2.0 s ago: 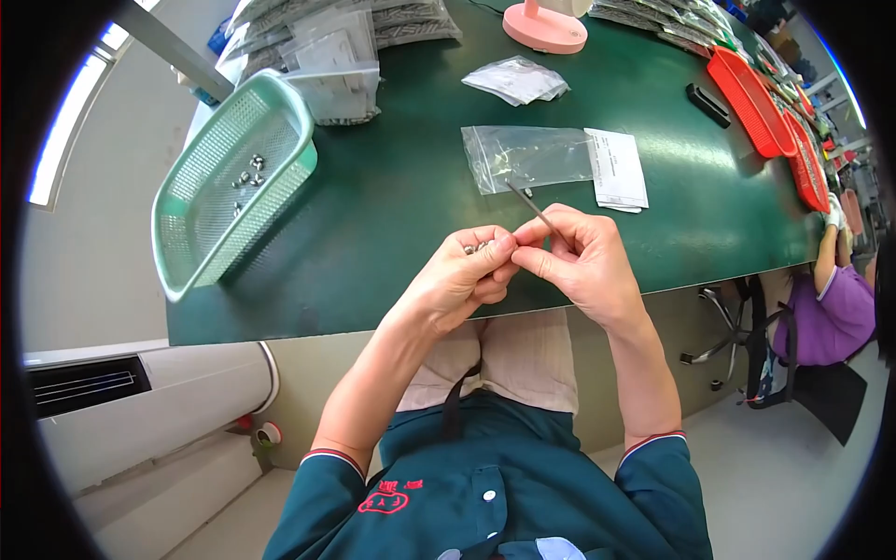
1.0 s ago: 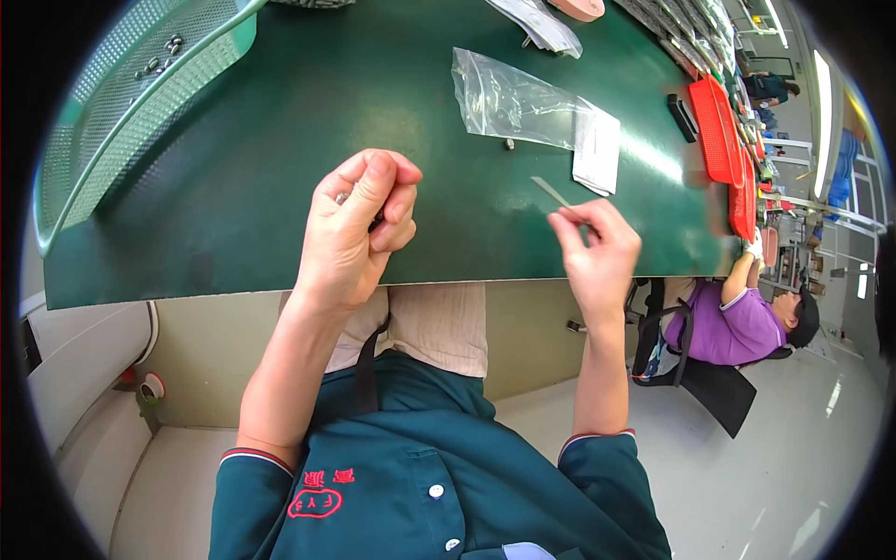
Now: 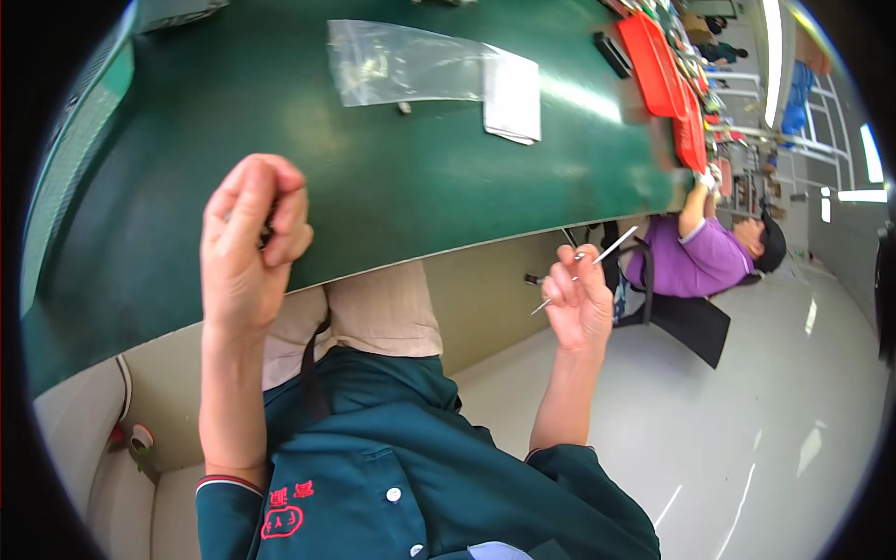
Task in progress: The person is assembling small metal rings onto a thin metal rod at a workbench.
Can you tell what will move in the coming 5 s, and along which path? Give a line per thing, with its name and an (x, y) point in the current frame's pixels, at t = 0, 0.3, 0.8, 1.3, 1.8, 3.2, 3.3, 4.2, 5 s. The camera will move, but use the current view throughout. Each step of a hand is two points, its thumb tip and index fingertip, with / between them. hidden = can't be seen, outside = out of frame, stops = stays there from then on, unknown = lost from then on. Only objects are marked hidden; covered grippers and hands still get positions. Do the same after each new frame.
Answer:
thin metal rod (needle file): (584, 270) (585, 290) (579, 293) (599, 280) (645, 255) (607, 333) (591, 306) (521, 308) hidden
handful of small metal rings: (262, 231) (262, 229) (263, 229) (268, 234) (268, 228) (269, 230) (288, 254) (455, 321) (398, 303)
small metal ring: (578, 256) (581, 273) (578, 275) (574, 261) hidden (619, 338) (571, 303) (498, 316) hidden
left hand: (253, 161)/(284, 186) (246, 165)/(279, 185) (241, 168)/(277, 191) (249, 173)/(281, 198) (252, 165)/(281, 188) (253, 170)/(280, 192) (275, 181)/(303, 213) (484, 315)/(485, 333) (428, 289)/(441, 309)
right hand: (587, 261)/(582, 255) (586, 276)/(581, 265) (582, 280)/(581, 268) (575, 267)/(574, 263) (627, 219)/(627, 221) (619, 348)/(623, 333) (572, 313)/(578, 300) (498, 320)/(500, 311) unknown

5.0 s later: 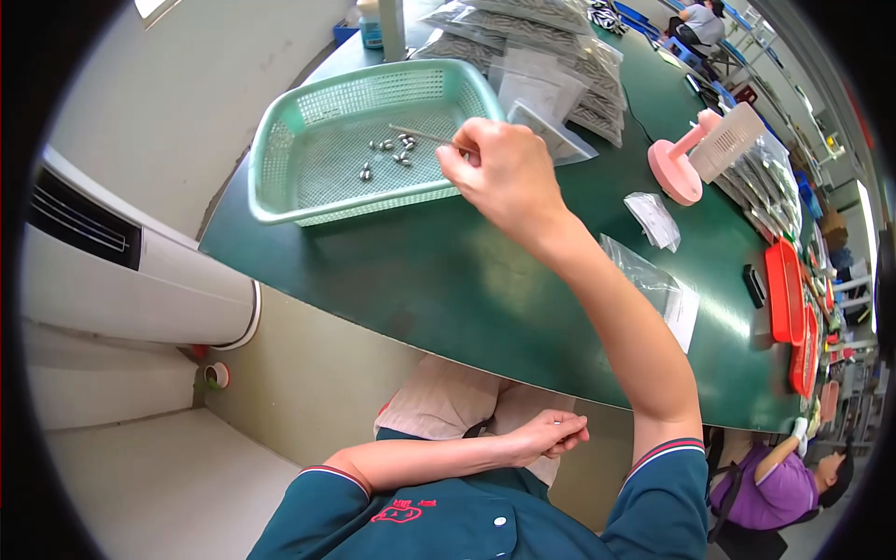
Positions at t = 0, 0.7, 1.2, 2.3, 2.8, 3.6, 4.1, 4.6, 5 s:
thin metal rod (needle file): (442, 140) (615, 430) (606, 443) (637, 470) (636, 472) (631, 464) (613, 464) stops
handful of small metal rings: (556, 426) (570, 447) (568, 453) (565, 431) (564, 431) (564, 437) (563, 442) (562, 447) (565, 449)
small metal ring: hidden hidden (586, 442) (588, 443) (588, 443) (589, 447) (586, 453) stops
left hand: (580, 424)/(581, 441) (583, 431)/(603, 424) (579, 435)/(591, 446) (586, 432)/(585, 444) (586, 432)/(582, 443) (585, 441)/(591, 446) (583, 446)/(590, 452) (581, 453)/(583, 461) (583, 455)/(584, 463)
right hand: (441, 152)/(461, 162) (588, 441)/(593, 432) (583, 448)/(589, 441) (651, 474)/(627, 468) (645, 474)/(624, 468) (597, 455)/(603, 453) (585, 458)/(592, 451) stops

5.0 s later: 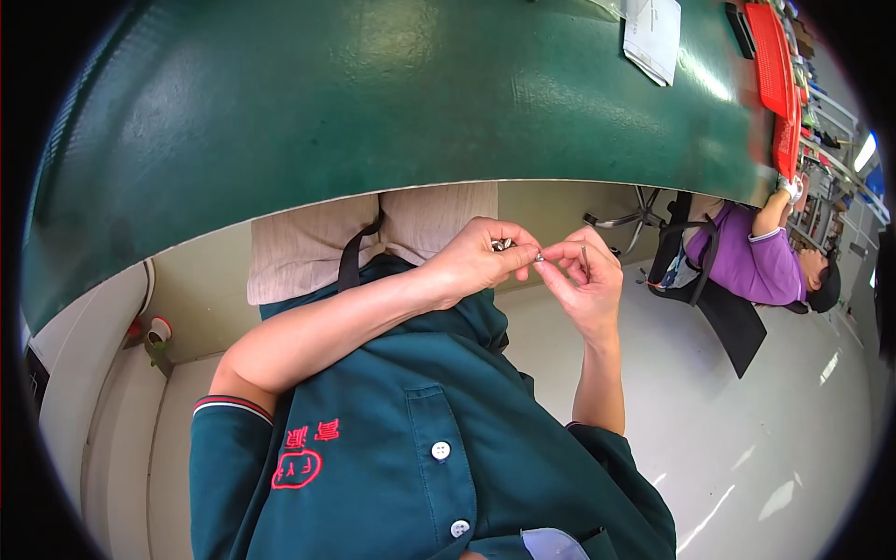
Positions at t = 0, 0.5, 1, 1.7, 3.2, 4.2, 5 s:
thin metal rod (needle file): (585, 260) (592, 262) (613, 271) hidden (563, 272) (575, 280) (589, 274)
handful of small metal rings: (501, 245) (499, 247) (493, 249) (474, 234) (499, 260) (503, 265) (504, 266)
small metal ring: (539, 258) (545, 261) (601, 268) hidden hidden hidden hidden
left hand: (531, 252)/(536, 262) (532, 255)/(539, 265) (526, 253)/(533, 265) (485, 212)/(505, 218) (532, 268)/(536, 274) (538, 273)/(538, 285) (535, 277)/(536, 283)
right hand: (537, 265)/(545, 254) (542, 271)/(550, 261) (604, 276)/(597, 267) unknown

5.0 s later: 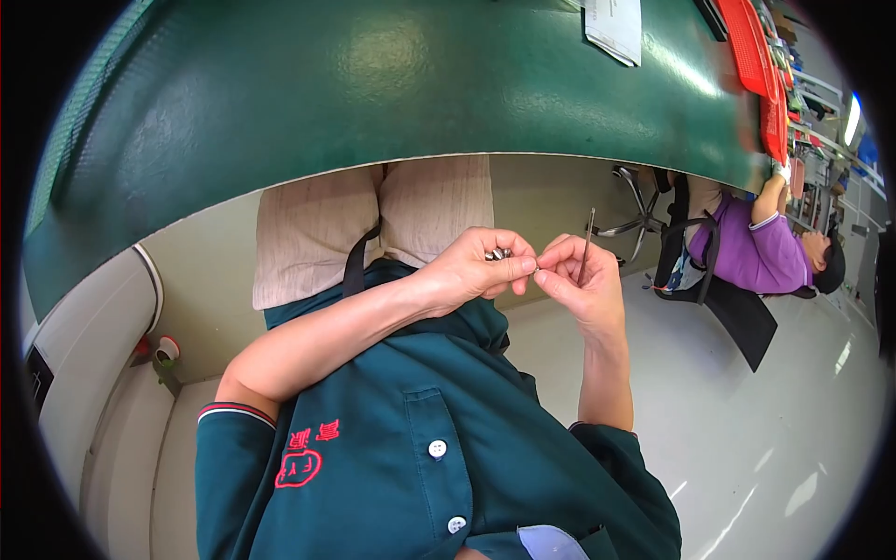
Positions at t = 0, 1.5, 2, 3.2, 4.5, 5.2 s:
thin metal rod (needle file): (584, 256) (590, 259) (623, 163) hidden (578, 209) (537, 232)
handful of small metal rings: (498, 255) (501, 246) (479, 245) (466, 241) hidden (470, 232)
small metal ring: (538, 269) (540, 256) (594, 162) hidden hidden hidden
left hand: (530, 263)/(533, 271) (534, 250)/(541, 260) (510, 247)/(527, 250) (471, 217)/(489, 226) (491, 210)/(500, 238) (500, 224)/(500, 245)
right hand: (537, 274)/(543, 268) (537, 266)/(542, 248) (591, 168)/(599, 158) unknown

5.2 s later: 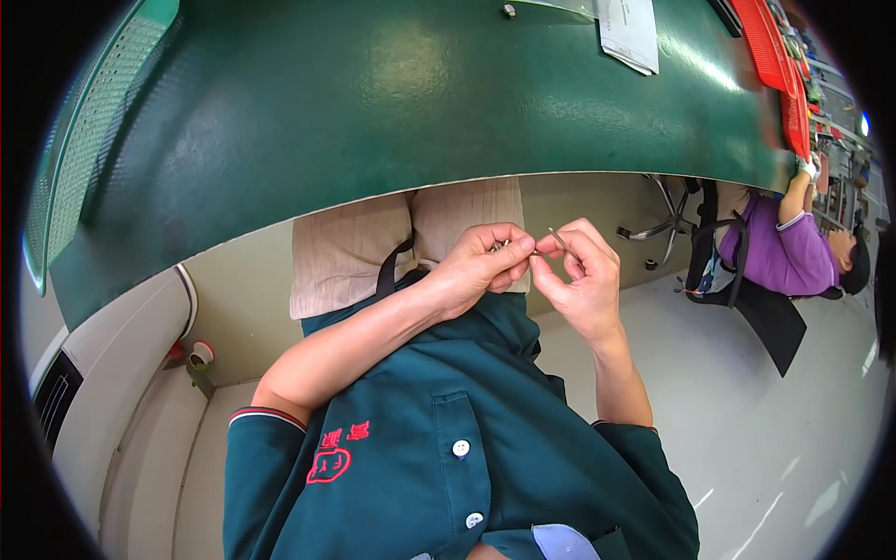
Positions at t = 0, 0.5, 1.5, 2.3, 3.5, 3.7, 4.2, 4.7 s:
thin metal rod (needle file): (563, 245) (590, 257) (594, 268) (691, 133) (658, 156) (625, 178) (602, 169) (619, 134)
handful of small metal rings: (498, 246) (513, 259) (521, 272) (455, 71) (446, 67) (433, 36) hidden hidden
small metal ring: (535, 251) (553, 264) hidden (530, 53) (515, 43) (504, 47) (471, 42) (440, 39)
left hand: (527, 239)/(528, 259) (543, 260)/(542, 275) (555, 287)/(550, 289) (509, 43)/(525, 47) (494, 14)/(506, 48) (485, 23)/(490, 51) (437, 12)/(445, 42) (421, 4)/(431, 30)
right hand: (536, 258)/(542, 246) (557, 268)/(554, 260) (555, 287)/(560, 278) (735, 134)/(685, 126) (611, 122)/(620, 113) (572, 147)/(596, 124) (540, 137)/(568, 119) (572, 98)/(577, 93)

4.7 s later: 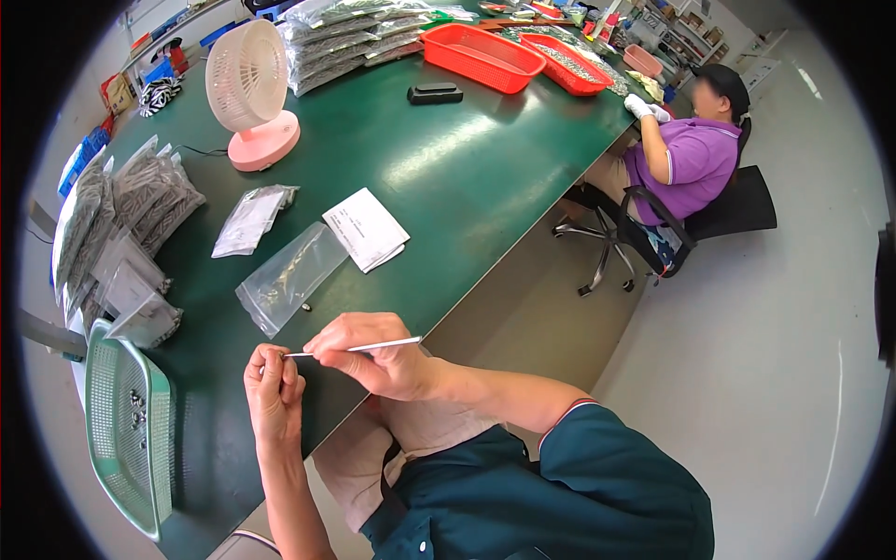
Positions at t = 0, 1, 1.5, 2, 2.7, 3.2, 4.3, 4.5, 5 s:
thin metal rod (needle file): (356, 349) (341, 384) (334, 376) (341, 366) (339, 320) (344, 325) (367, 270) (325, 308) (369, 273)
handful of small metal rings: hidden hidden hidden (281, 374) (266, 362) (266, 362) (289, 371) (296, 350) hidden
small metal ring: (286, 356) (272, 348) (269, 350) (283, 341) (287, 341) (288, 345) (297, 340) (309, 329) (372, 280)
left hand: (265, 347)/(279, 354) (254, 345)/(271, 346) (252, 345)/(268, 347) (268, 339)/(284, 347) (274, 339)/(287, 348) (274, 342)/(284, 352) (280, 335)/(299, 343) (298, 327)/(315, 341) (217, 318)/(248, 327)
right hand: (322, 361)/(321, 357) (310, 382)/(306, 369) (304, 371)/(302, 364) (313, 363)/(312, 356) (310, 341)/(312, 335) (320, 342)/(319, 339) (340, 284)/(343, 304) (316, 331)/(308, 323) (377, 285)/(373, 279)

